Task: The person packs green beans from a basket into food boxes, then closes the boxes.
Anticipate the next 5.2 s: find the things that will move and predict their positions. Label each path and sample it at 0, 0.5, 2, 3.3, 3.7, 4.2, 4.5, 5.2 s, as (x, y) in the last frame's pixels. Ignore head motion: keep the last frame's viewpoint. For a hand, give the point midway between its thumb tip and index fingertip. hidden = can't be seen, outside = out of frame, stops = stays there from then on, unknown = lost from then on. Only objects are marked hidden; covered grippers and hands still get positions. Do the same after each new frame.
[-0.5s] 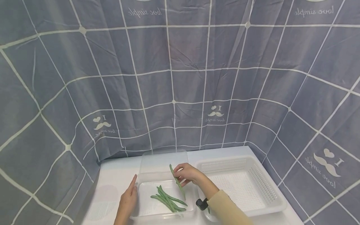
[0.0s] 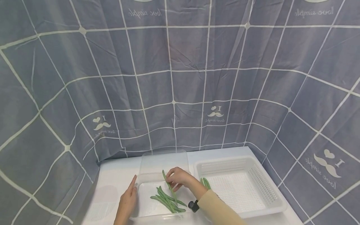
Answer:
green bean: (170, 186) (169, 191) (174, 192) stops
green bean: (207, 182) (207, 182) (207, 182) (207, 182) (207, 182) (209, 190) stops
right hand: (164, 182) (164, 189) (175, 177) (213, 184) (212, 188) stops

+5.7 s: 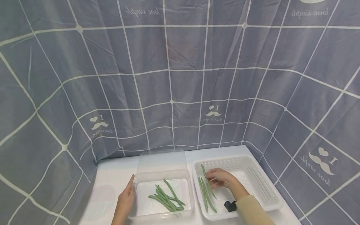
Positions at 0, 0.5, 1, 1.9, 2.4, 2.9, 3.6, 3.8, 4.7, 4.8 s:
green bean: (208, 181) (202, 177) (192, 173) (175, 173) (168, 178) (166, 187) (167, 194) stops
right hand: (203, 178) (197, 173) (188, 169) (172, 170) (164, 177) (162, 188) (164, 193) (165, 193) (167, 188) (167, 187)

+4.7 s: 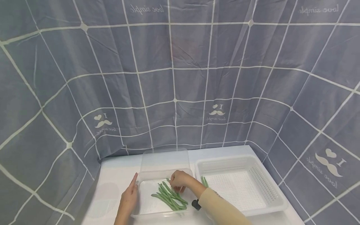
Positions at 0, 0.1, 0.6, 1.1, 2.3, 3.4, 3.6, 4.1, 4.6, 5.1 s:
green bean: (206, 182) (206, 182) (206, 182) (206, 182) (206, 182) (213, 191) (214, 191) (216, 187) (216, 179) (209, 178)
right hand: (170, 187) (170, 186) (181, 172) (196, 169) (214, 183) (206, 188) (205, 188) (206, 185) (203, 174) (197, 169)

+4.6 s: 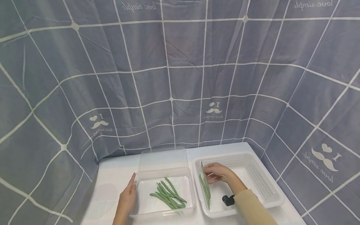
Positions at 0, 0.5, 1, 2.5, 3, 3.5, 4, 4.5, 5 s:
green bean: (205, 181) (200, 175) (191, 173) (169, 185) (169, 191) (171, 193) stops
right hand: (201, 173) (195, 168) (185, 164) (164, 181) (164, 188) (166, 190) (165, 189) (170, 175) (184, 165)

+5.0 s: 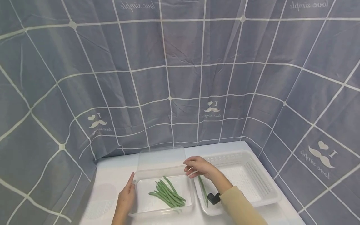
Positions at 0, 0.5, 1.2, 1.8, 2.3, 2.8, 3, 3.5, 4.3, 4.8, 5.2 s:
green bean: (204, 189) (204, 189) (204, 189) (204, 189) (199, 188) (199, 188) (200, 189) (202, 186) (201, 176) (191, 173) (178, 172)
right hand: (183, 164) (200, 170) (206, 180) (200, 183) (201, 186) (199, 185) (198, 185) (198, 183) (195, 171) (186, 166) (174, 167)

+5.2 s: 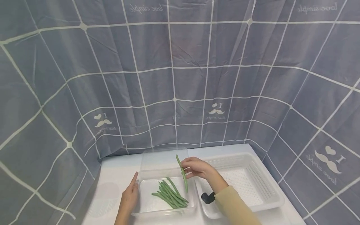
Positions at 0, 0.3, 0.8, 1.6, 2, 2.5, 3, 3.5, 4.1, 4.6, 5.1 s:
green bean: (183, 173) (177, 178) (173, 186) (175, 191) stops
right hand: (178, 168) (172, 174) (168, 185) (170, 190) (170, 191) (169, 181) (179, 152) (181, 149) (181, 151) (183, 153) (186, 152)

